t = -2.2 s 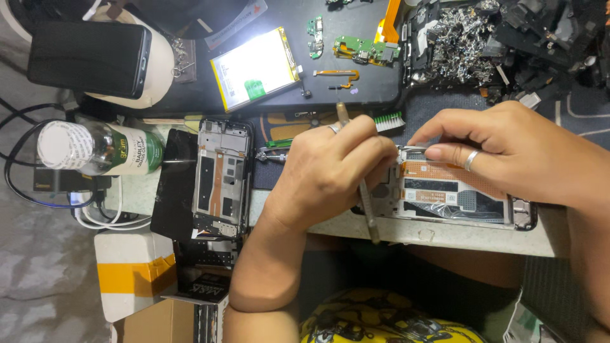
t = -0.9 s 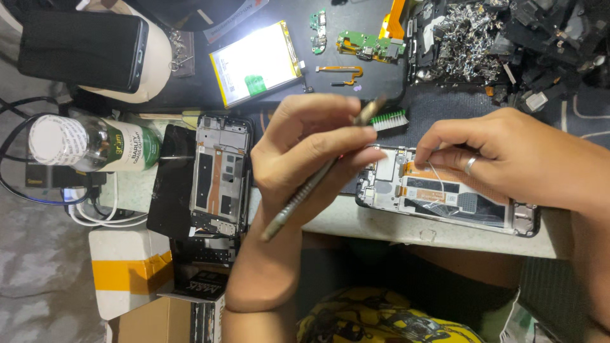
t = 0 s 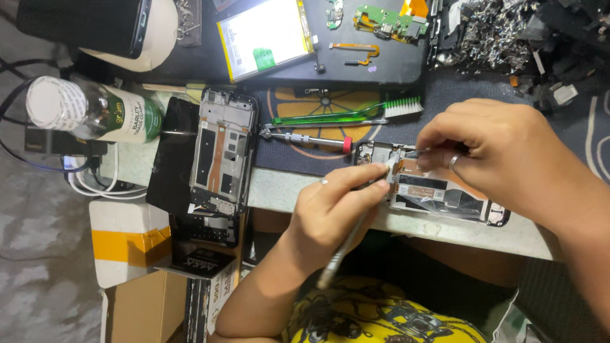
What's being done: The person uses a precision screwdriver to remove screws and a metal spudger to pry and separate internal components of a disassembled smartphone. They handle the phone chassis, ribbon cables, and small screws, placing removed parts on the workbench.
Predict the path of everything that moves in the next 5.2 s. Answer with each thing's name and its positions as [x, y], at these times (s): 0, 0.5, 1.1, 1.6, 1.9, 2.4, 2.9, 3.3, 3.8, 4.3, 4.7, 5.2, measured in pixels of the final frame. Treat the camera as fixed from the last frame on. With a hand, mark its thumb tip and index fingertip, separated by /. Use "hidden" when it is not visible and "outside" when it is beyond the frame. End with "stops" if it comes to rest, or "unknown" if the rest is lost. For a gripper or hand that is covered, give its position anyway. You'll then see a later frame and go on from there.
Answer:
silver precision knife: [358, 225] [368, 218] [366, 217] [369, 219] [368, 218] [334, 210] [337, 213] [337, 210] [339, 208] [337, 211] [339, 217] [353, 235]
phone chassis with orange ribbon cables and white wire: [431, 184] [429, 184] [430, 184] [430, 183] [430, 183] [434, 188] [447, 199] stops
left hand: [372, 194]/[381, 181] [380, 197]/[385, 180] [379, 196]/[385, 178] [384, 191]/[385, 182] [381, 191]/[386, 175] [371, 191]/[366, 180] [372, 205]/[373, 191] [370, 205]/[373, 190] [368, 207]/[373, 189] [369, 206]/[372, 191] [372, 205]/[373, 193] [380, 208]/[380, 199]
right hand: [424, 163]/[427, 143] [427, 153]/[416, 142] [417, 165]/[417, 143] [416, 165]/[415, 143] [414, 166]/[416, 143] [436, 164]/[415, 148] [426, 195]/[419, 171] stops

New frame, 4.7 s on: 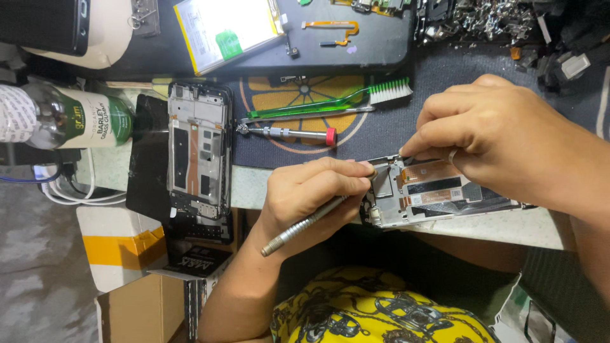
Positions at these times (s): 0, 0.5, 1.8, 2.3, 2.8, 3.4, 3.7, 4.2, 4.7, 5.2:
silver precision knife: [326, 210] [342, 229] [346, 228] [343, 225] [343, 224] [341, 221] [346, 227] [357, 229] [354, 227] [347, 228]
left hand: [362, 195]/[361, 183] [370, 197]/[369, 188] [373, 197]/[369, 189] [372, 195]/[369, 188] [372, 195]/[369, 189] [370, 194]/[367, 188] [374, 195]/[370, 190] stops

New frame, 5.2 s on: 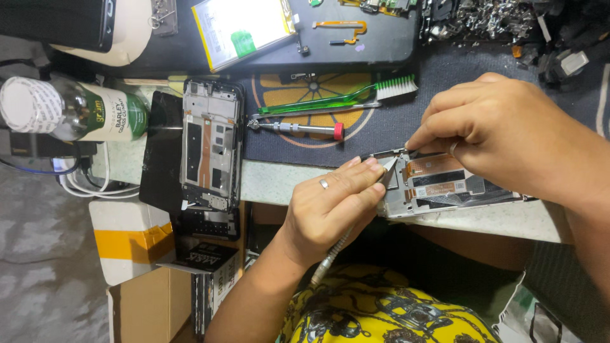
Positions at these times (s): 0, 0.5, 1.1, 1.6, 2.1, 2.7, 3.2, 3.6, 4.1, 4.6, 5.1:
silver precision knife: [353, 223] [364, 222] [352, 219] [338, 218] [381, 205] [346, 209] [422, 165] [389, 187] [307, 164] [323, 190] [324, 195]
phone chassis with orange ribbon cables and white wire: [448, 180] [449, 179] [450, 182] [447, 181] [450, 179] [450, 166] [473, 116] [445, 157] [414, 140] stops
left hand: [378, 193]/[377, 184] [379, 193]/[380, 185] [379, 193]/[379, 184] [375, 197]/[370, 187] [396, 198]/[404, 181] [383, 194]/[388, 188] [501, 213]/[463, 111] [406, 216]/[451, 159] [356, 166]/[359, 115] [371, 167]/[368, 141] [379, 171]/[374, 151]
right hand: [425, 170]/[421, 146] [425, 169]/[422, 145] [424, 172]/[422, 147] [428, 170]/[421, 147] [433, 170]/[427, 149] [441, 143]/[448, 128] [497, 157]/[513, 135] [470, 163]/[479, 115] [484, 142]/[456, 128] [470, 154]/[467, 136] [460, 155]/[437, 125]

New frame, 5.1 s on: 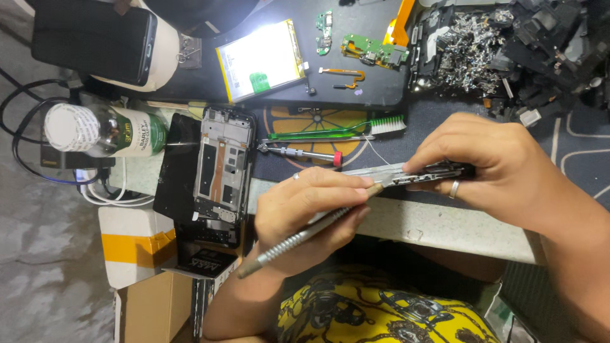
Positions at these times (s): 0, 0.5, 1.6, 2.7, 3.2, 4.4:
silver precision knife: [317, 226] [319, 214] [329, 212] [329, 224] [336, 235] [317, 233]
phone chassis with orange ribbon cables and white wire: [396, 178] [393, 175] [394, 174] [393, 174] [391, 173] [391, 192]
left hand: [365, 206]/[361, 191] [364, 202]/[366, 187] [374, 194]/[371, 181] [370, 206]/[371, 190] [376, 210]/[375, 195] [355, 229]/[359, 212]
right hand: [436, 191]/[416, 165] [431, 179]/[409, 156] [433, 177]/[411, 160] [436, 179]/[414, 161] [436, 176]/[414, 159] [431, 207]/[410, 187]

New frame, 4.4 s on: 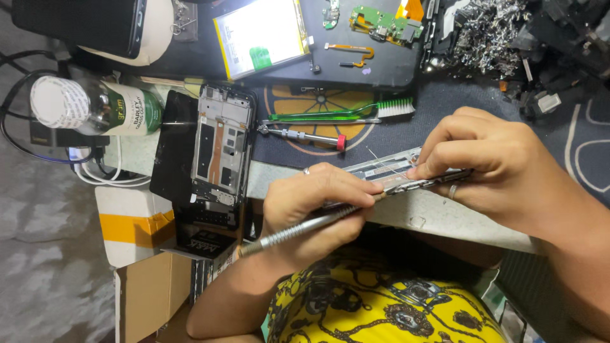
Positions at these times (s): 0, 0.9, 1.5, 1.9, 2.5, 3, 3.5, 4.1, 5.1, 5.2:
silver precision knife: [322, 220] [318, 206] [320, 209] [322, 210] [317, 182] [319, 191] [318, 193] [323, 206] [322, 189] [321, 187]
phone chassis with orange ribbon cables and white wire: [400, 178] [397, 171] [397, 171] [396, 170] stops
left hand: [361, 216]/[367, 198] [358, 202]/[362, 187] [364, 207]/[365, 190] [364, 208]/[366, 191] [362, 182]/[358, 173] [361, 188]/[359, 179] [363, 189]/[361, 179] [370, 198]/[364, 188] [367, 186]/[362, 176] [368, 182]/[361, 177]
right hand: [440, 194]/[419, 173] [432, 176]/[422, 161] [430, 175]/[421, 158] [429, 173]/[421, 159] stops

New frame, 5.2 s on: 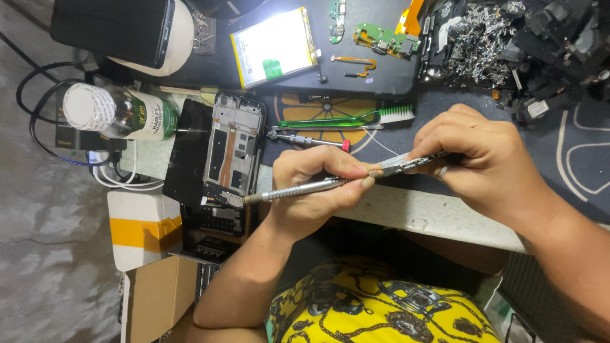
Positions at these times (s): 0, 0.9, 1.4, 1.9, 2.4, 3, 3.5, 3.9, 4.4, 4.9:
silver precision knife: [322, 186] [320, 185] [319, 178] [322, 180] [324, 177] [321, 183] [326, 215] [319, 204] [339, 226] [351, 245]
left hand: [366, 181]/[360, 175] [365, 183]/[362, 175] [363, 181]/[361, 173] [363, 183]/[362, 175] [362, 182]/[361, 170] [360, 184]/[358, 177] [369, 205]/[368, 195] [362, 201]/[366, 195] [376, 208]/[374, 201] [380, 216]/[378, 208]

